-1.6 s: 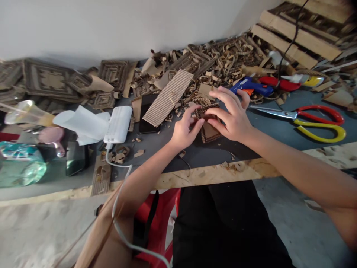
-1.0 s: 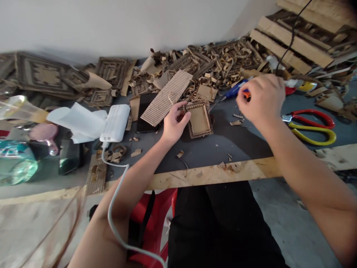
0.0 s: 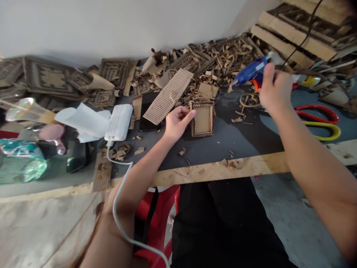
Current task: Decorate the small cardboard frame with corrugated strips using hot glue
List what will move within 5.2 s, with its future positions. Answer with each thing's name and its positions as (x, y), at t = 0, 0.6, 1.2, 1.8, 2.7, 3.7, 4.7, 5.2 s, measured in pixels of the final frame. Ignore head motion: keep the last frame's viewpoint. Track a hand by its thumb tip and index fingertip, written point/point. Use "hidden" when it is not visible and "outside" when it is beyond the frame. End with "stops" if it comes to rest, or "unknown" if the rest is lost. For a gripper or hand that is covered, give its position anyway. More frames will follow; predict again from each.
blue hot glue gun: (252, 73) (229, 90) (229, 94) (228, 95) (228, 94) (232, 92) (231, 96) (235, 92)
left hand: (198, 111)/(188, 116) (199, 110)/(187, 114) (201, 113)/(188, 115) (199, 112)/(188, 116) (200, 114)/(188, 116) stops
right hand: (264, 65)/(261, 88) (233, 100)/(231, 83) (230, 104)/(228, 81) (228, 103)/(227, 82) (230, 106)/(229, 82) (235, 106)/(232, 81) (236, 107)/(231, 84) (238, 104)/(234, 85)

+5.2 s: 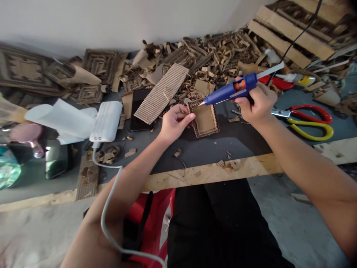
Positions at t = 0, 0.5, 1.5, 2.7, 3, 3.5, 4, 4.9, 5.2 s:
small cardboard frame: (204, 118) (187, 101) (197, 104) (193, 106) stops
blue hot glue gun: (233, 90) (237, 88) (242, 85) (226, 94) (224, 95) (224, 95) (224, 95) (226, 93) (227, 91)
left hand: (199, 115)/(187, 115) (184, 103)/(166, 95) (190, 110)/(182, 103) (189, 110)/(179, 106) stops

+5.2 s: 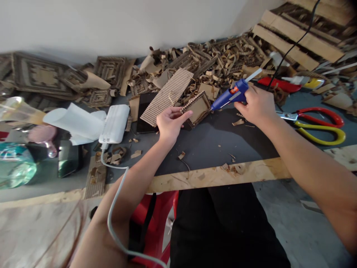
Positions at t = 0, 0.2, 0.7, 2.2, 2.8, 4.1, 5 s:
small cardboard frame: (197, 109) (197, 108) (200, 107) (205, 112) stops
blue hot glue gun: (231, 95) (232, 94) (247, 85) (258, 89) stops
left hand: (192, 111)/(183, 110) (192, 112)/(183, 110) (194, 111)/(183, 109) (198, 114)/(188, 111) (198, 113)/(186, 111) (197, 114)/(187, 111) (199, 120)/(192, 112)
right hand: (234, 103)/(235, 91) (234, 103)/(235, 90) (243, 92)/(262, 68) (215, 119)/(212, 117) (215, 121)/(214, 113) (214, 120)/(213, 119) (217, 120)/(210, 122)

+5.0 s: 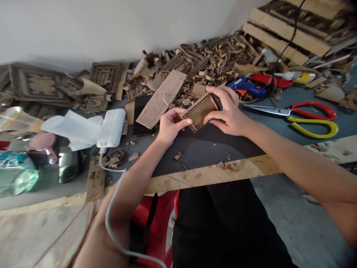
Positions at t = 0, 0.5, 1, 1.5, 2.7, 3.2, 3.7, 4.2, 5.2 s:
small cardboard frame: (201, 112) (204, 114) (205, 117) (202, 118) (202, 131) (204, 137) (200, 120) (202, 120) (197, 120)
left hand: (193, 121)/(186, 113) (196, 124)/(196, 113) (201, 129)/(201, 112) (199, 127)/(198, 112) (189, 113)/(196, 115) (194, 118)/(196, 116) (195, 123)/(194, 111) (197, 117)/(192, 119) (194, 114)/(191, 118)
right hand: (211, 119)/(204, 122) (212, 124)/(200, 119) (206, 126)/(203, 124) (206, 122)/(204, 124) (222, 106)/(216, 113) (205, 131)/(208, 133) (205, 118)/(206, 117) (208, 117)/(196, 108) (200, 126)/(191, 113)

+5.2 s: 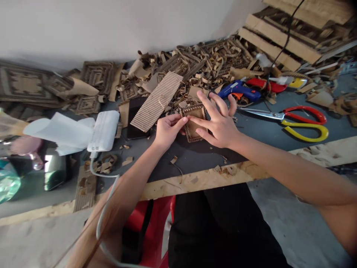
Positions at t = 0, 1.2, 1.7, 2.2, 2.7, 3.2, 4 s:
small cardboard frame: (195, 123) (198, 123) (197, 127) (202, 132) (201, 131) (198, 136) (202, 132)
left hand: (192, 117)/(188, 121) (195, 122)/(190, 122) (196, 123)/(191, 124) (197, 132)/(190, 128) (197, 130)/(188, 127) (197, 128)/(189, 128) (199, 127)/(192, 131)
right hand: (197, 129)/(188, 116) (195, 134)/(189, 115) (202, 132)/(194, 120) (202, 125)/(200, 121) (201, 122)/(204, 118) (200, 124)/(202, 121) (201, 121)/(199, 123)

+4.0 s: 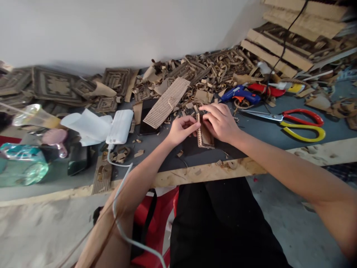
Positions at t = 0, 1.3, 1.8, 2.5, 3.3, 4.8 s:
small cardboard frame: (205, 130) (205, 130) (207, 129) (208, 125) (207, 121) (190, 119)
left hand: (203, 125)/(196, 129) (202, 131)/(194, 134) (206, 131)/(197, 133) (205, 128)/(199, 130) (203, 124)/(196, 126) (181, 109)/(174, 123)
right hand: (204, 120)/(203, 122) (204, 122)/(202, 121) (207, 117)/(206, 119) (210, 116)/(210, 118) (226, 111)/(224, 118) (220, 97)/(221, 99)

